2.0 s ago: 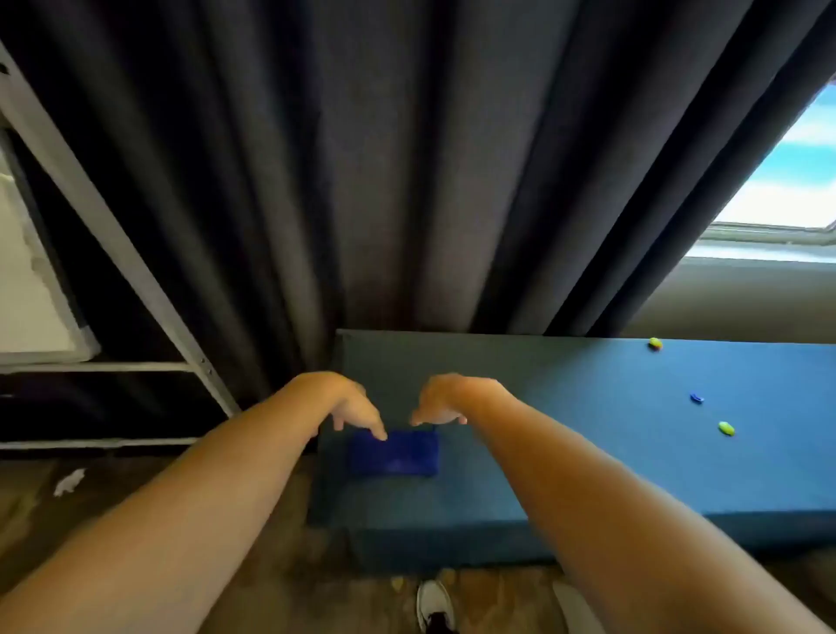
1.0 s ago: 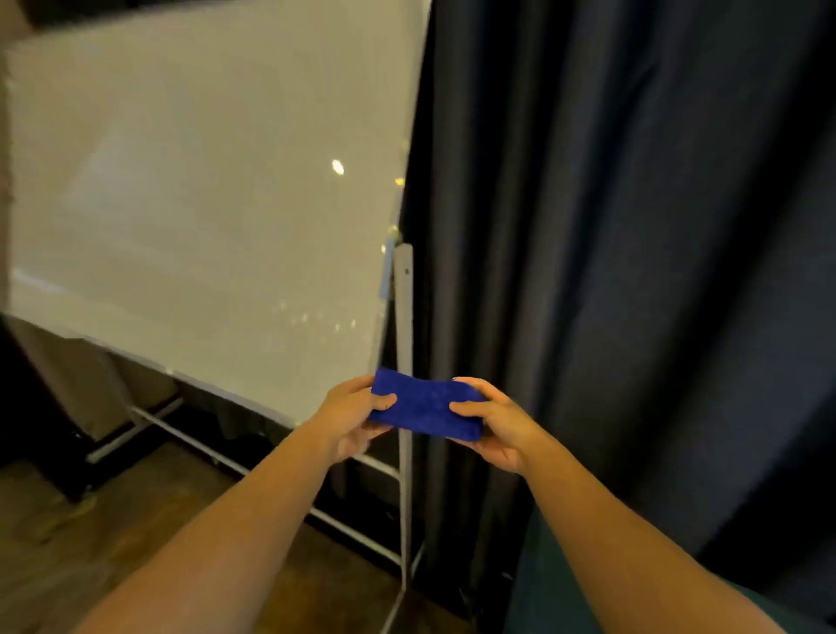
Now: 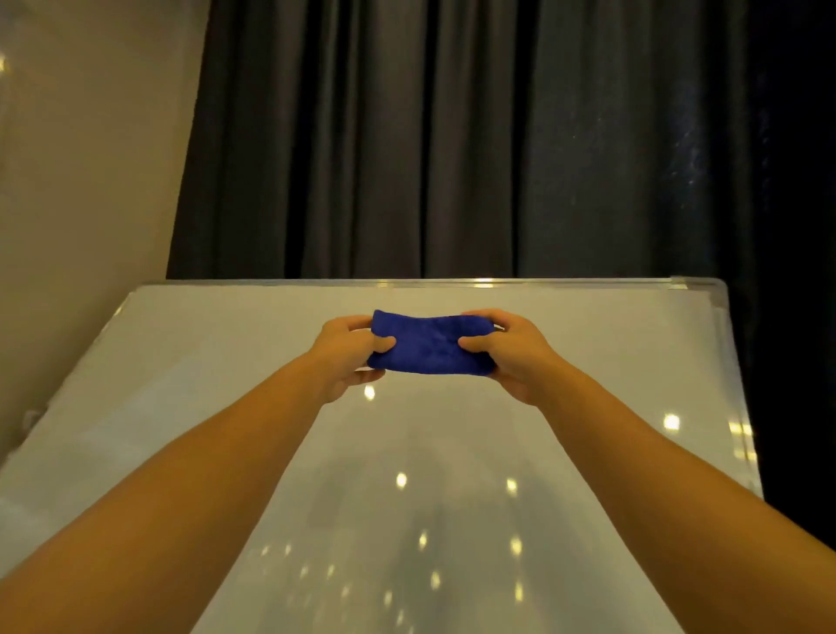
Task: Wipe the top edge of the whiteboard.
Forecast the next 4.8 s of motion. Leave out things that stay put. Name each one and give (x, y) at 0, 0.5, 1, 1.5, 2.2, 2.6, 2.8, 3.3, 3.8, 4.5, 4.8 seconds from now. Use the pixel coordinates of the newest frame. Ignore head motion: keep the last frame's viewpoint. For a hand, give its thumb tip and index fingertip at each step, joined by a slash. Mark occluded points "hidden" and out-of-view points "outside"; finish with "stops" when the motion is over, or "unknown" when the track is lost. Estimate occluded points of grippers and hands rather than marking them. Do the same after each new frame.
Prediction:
blue cloth: (430, 344) (400, 269) (392, 270) (402, 274) (450, 277) (456, 282) (454, 281) (472, 283) (462, 282) (603, 285) (603, 283)
left hand: (394, 336)/(383, 321) (392, 268)/(386, 254) (400, 271)/(399, 264) (403, 264)/(400, 279) (405, 272)/(403, 290) (423, 303)/(415, 267) (419, 308)/(414, 270) (418, 313)/(412, 275) (445, 316)/(434, 276) (534, 337)/(514, 292) (572, 337)/(546, 289)
right hand: (461, 342)/(461, 319) (435, 270)/(434, 248) (412, 279)/(416, 268) (407, 271)/(422, 268) (444, 290)/(472, 260) (434, 303)/(464, 267) (445, 301)/(460, 266) (454, 297)/(478, 267) (454, 304)/(457, 276) (579, 301)/(596, 270) (582, 309)/(588, 273)

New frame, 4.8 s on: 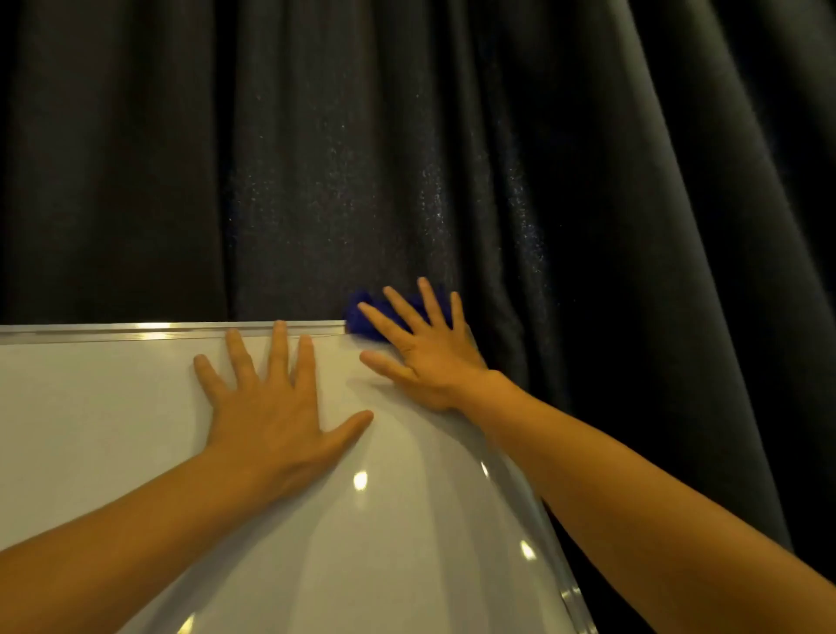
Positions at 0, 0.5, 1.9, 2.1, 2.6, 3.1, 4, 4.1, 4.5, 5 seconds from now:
blue cloth: (400, 314) (444, 309) (554, 603) outside outside outside outside outside outside hidden
left hand: (365, 408)/(305, 328) (410, 415)/(360, 329) (554, 441)/(520, 433) (588, 514)/(543, 498) outside/(609, 633) outside outside outside outside outside
right hand: (365, 358)/(365, 303) (452, 330)/(464, 308) outside/(568, 585) outside outside outside outside outside outside unknown

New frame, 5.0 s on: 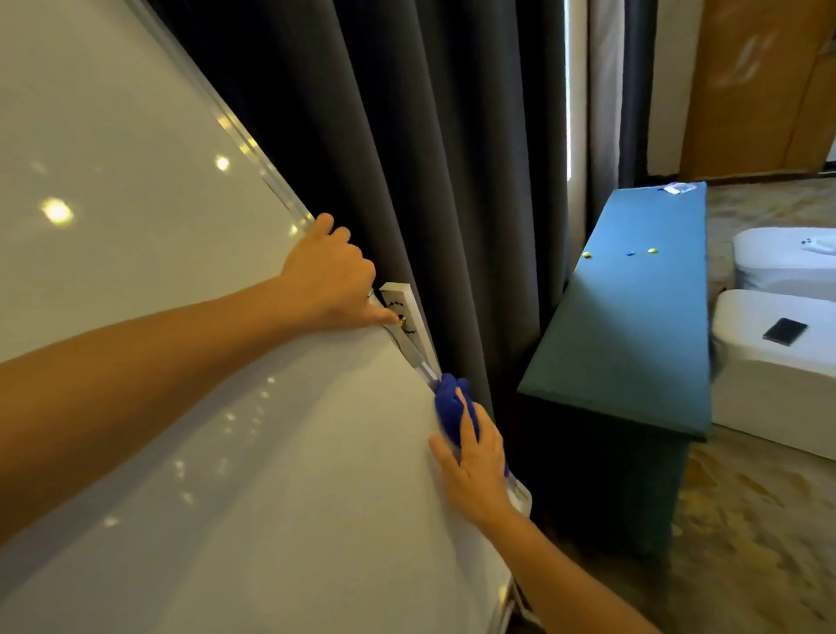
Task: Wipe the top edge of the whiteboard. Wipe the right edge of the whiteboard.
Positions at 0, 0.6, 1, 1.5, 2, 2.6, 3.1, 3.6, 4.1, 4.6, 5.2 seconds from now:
blue cloth: (456, 409) (526, 492) (553, 501) (567, 510) (557, 522) outside outside outside outside outside outside
left hand: (400, 311)/(341, 292) (549, 586)/(513, 519) (519, 619)/(519, 627) outside outside/(482, 626) outside outside outside outside outside outside
right hand: (432, 435)/(460, 396) (510, 474)/(515, 480) (541, 459)/(518, 487) (545, 484)/(537, 516) (549, 507)/(544, 522) outside outside outside outside outside outside

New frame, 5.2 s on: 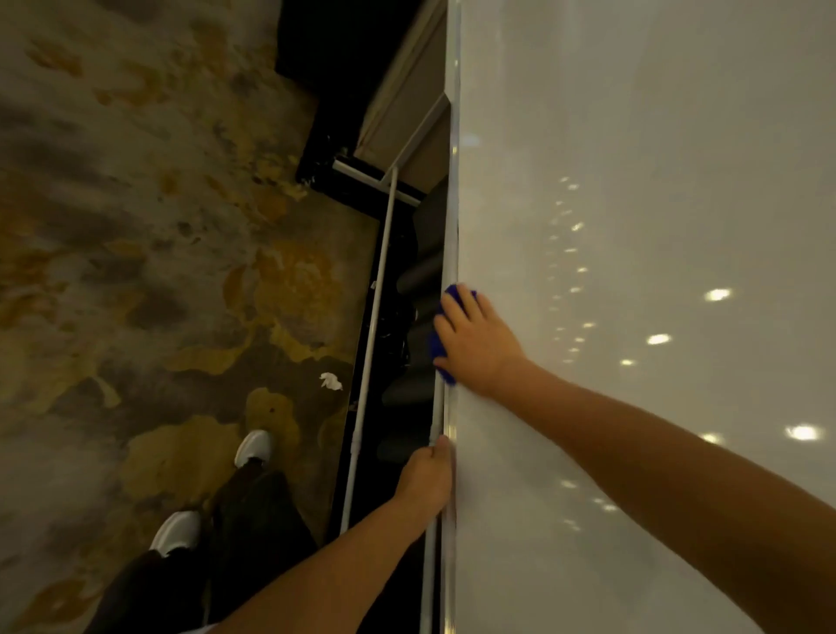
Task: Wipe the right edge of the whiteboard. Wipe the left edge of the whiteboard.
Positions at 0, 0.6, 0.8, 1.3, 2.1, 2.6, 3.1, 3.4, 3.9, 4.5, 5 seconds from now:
blue cloth: (444, 335) (460, 224) (457, 191) (462, 169) (468, 52) (454, 28) outside outside outside outside outside
left hand: (441, 434)/(454, 457) (467, 308)/(477, 318) (463, 281)/(472, 290) (452, 205)/(462, 212) (440, 82)/(465, 129) (448, 21)/(467, 50) outside/(467, 18) outside/(468, 1) outside outside outside
right hand: (437, 356)/(441, 314) (456, 234)/(460, 198) (444, 215)/(454, 177) (464, 177)/(446, 166) (468, 59)/(456, 38) (459, 42)/outside outside outside outside outside outside

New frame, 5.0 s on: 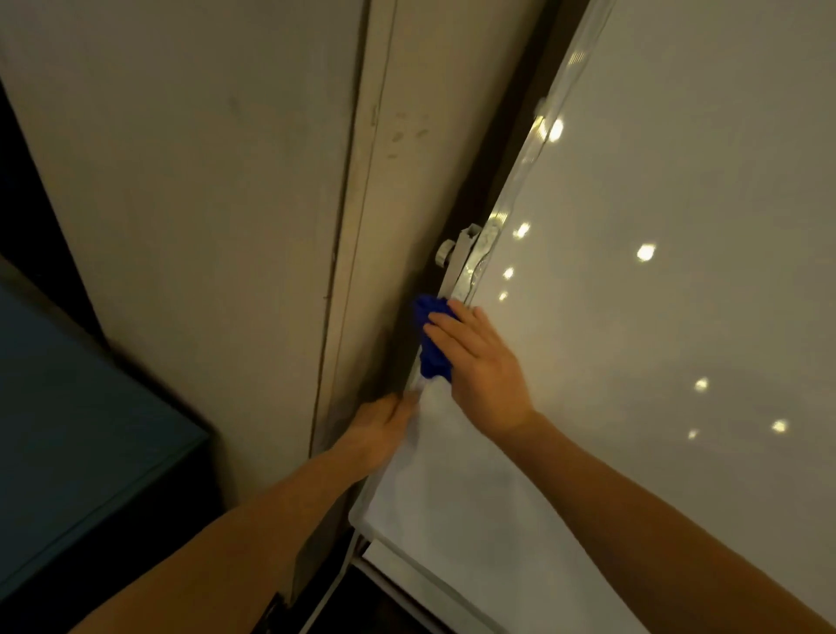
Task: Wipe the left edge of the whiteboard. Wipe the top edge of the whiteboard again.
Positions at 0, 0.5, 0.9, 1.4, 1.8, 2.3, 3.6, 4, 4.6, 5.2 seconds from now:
blue cloth: (435, 339) (409, 368) (487, 194) (513, 170) (533, 124) (526, 121) outside outside outside outside
left hand: (414, 392)/(417, 415) (417, 398)/(419, 412) (516, 251)/(483, 198) (557, 247)/(504, 230) (557, 246)/(502, 237) (561, 253)/(501, 223) (626, 123)/(565, 158) (618, 55)/(574, 98) outside outside
right hand: (451, 366)/(437, 321) (430, 402)/(406, 369) (502, 231)/(490, 189) (515, 188)/(504, 149) (531, 137)/(526, 112) (538, 130)/(530, 101) (595, 23)/(582, 22) outside outside outside

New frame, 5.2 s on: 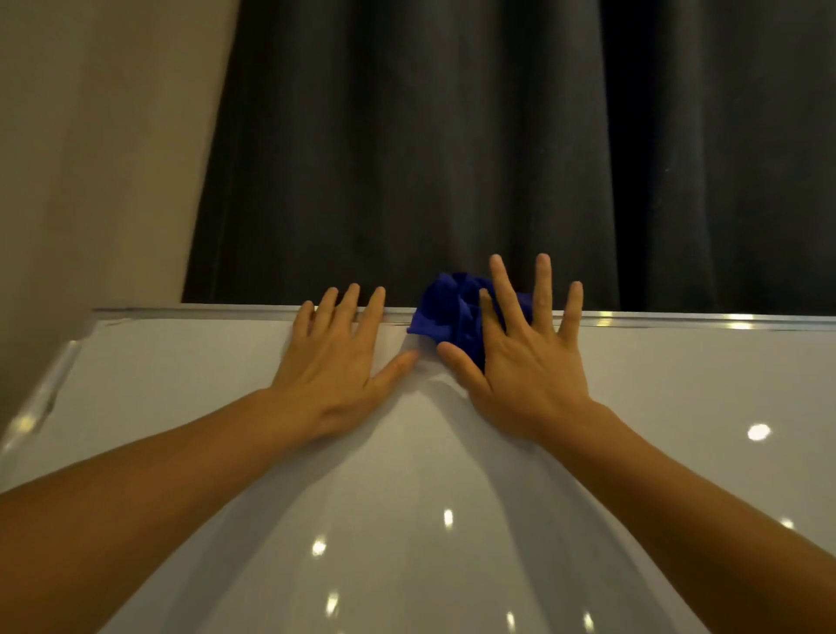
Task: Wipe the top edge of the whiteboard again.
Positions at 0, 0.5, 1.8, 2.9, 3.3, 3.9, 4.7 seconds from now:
blue cloth: (461, 312) (502, 314) outside outside outside outside outside
left hand: (413, 349)/(379, 285) (441, 356)/(397, 285) outside outside outside outside outside
right hand: (441, 342)/(478, 285) (499, 301)/(510, 275) outside/(802, 299) outside outside outside outside

